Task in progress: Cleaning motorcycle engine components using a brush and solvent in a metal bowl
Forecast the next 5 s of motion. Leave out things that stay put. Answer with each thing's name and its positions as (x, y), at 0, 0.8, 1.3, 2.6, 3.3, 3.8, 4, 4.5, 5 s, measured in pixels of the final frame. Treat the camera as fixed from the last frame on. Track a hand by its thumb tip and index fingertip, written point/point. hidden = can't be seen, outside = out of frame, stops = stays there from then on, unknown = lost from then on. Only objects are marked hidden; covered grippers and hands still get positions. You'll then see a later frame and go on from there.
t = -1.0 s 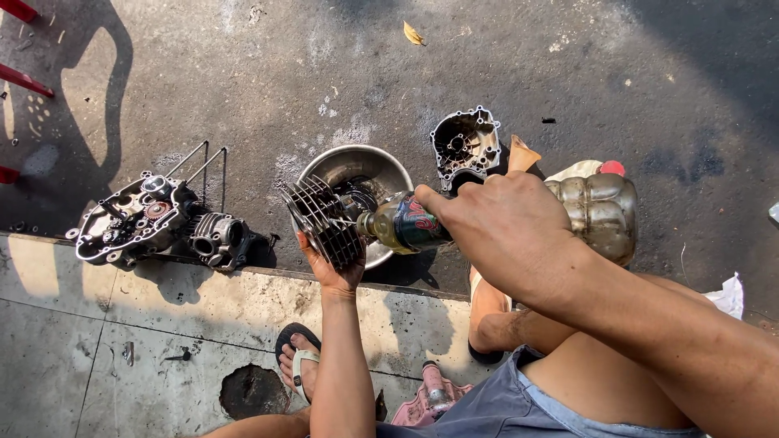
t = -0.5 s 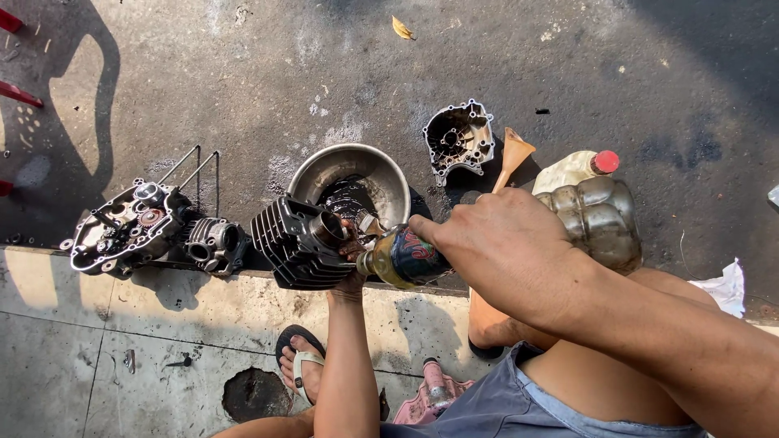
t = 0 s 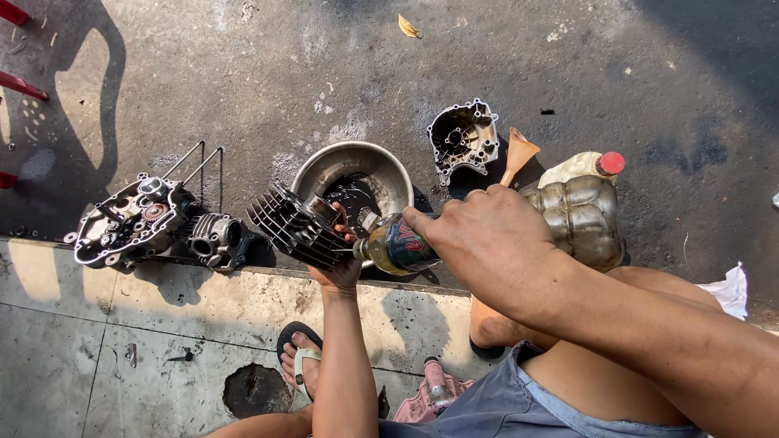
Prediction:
finned engine cylinder block: (299, 227) (301, 220) (318, 219) (358, 223) (360, 226) (351, 226) (343, 218) stops
plastic solvent bottle with dark label: (493, 232) (507, 224) (500, 231) (509, 221) (504, 223) (512, 217) (504, 224) (516, 216) (517, 215)
left hand: (285, 237)/(312, 210) (269, 231)/(286, 206) (292, 229)/(320, 206) (355, 246)/(364, 218) (353, 251)/(367, 253) (331, 242)/(349, 243) (322, 233)/(340, 235) stops
right hand: (447, 238)/(425, 210) (457, 227)/(441, 205) (450, 231)/(438, 210) (464, 214)/(453, 214) (463, 209)/(447, 207) (467, 207)/(460, 220) (457, 212)/(455, 221) (463, 205)/(460, 216) (465, 203)/(460, 207)

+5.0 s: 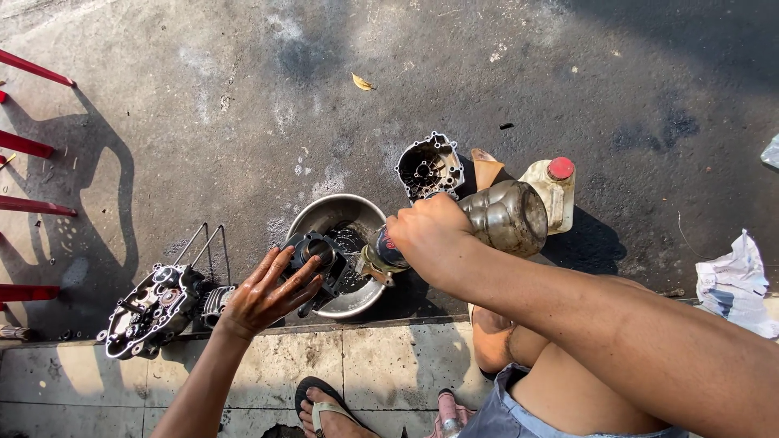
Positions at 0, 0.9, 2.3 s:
finned engine cylinder block: (314, 264) (316, 251) (325, 252)
plastic solvent bottle with dark label: (460, 231) (397, 114) (354, 124)
left hand: (297, 279)/(311, 279) (312, 278)/(303, 241) (334, 268)/(311, 252)
right hand: (409, 230)/(406, 234) (392, 150)/(404, 86) (350, 161)/(361, 114)

